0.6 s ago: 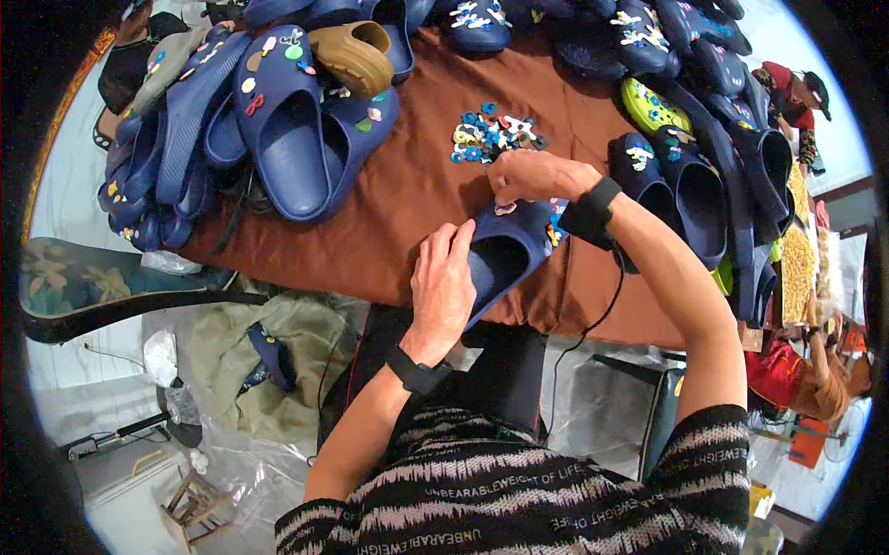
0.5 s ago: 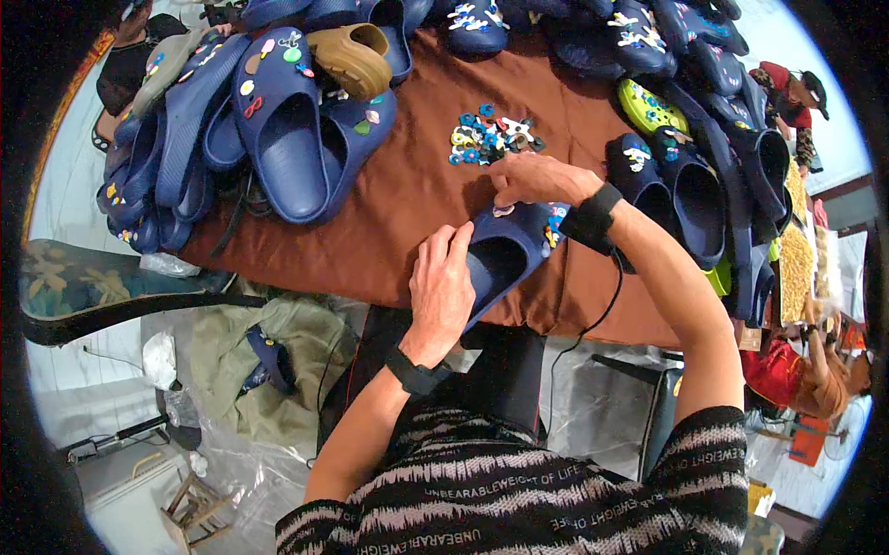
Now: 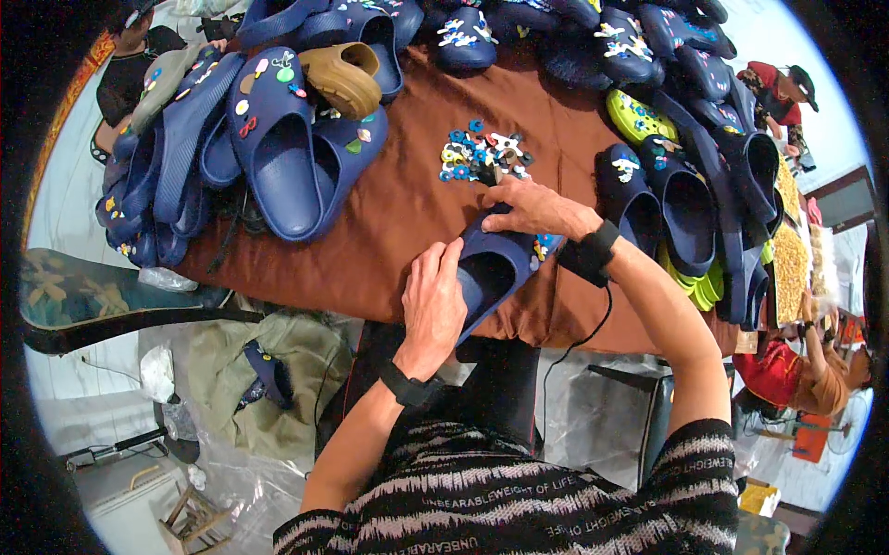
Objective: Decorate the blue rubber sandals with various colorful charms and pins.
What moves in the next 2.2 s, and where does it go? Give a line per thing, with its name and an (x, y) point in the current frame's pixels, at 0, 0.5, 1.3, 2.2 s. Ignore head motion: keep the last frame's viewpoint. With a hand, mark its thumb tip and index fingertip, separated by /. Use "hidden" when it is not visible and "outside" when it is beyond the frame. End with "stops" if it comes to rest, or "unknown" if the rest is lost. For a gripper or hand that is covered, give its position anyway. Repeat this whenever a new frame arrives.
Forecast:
left hand: (448, 278)/(456, 241) (447, 276)/(455, 240) (453, 276)/(457, 241) (460, 287)/(471, 252)
right hand: (487, 227)/(485, 205) (489, 186)/(498, 184) (492, 145)/(494, 142) (489, 244)/(510, 247)

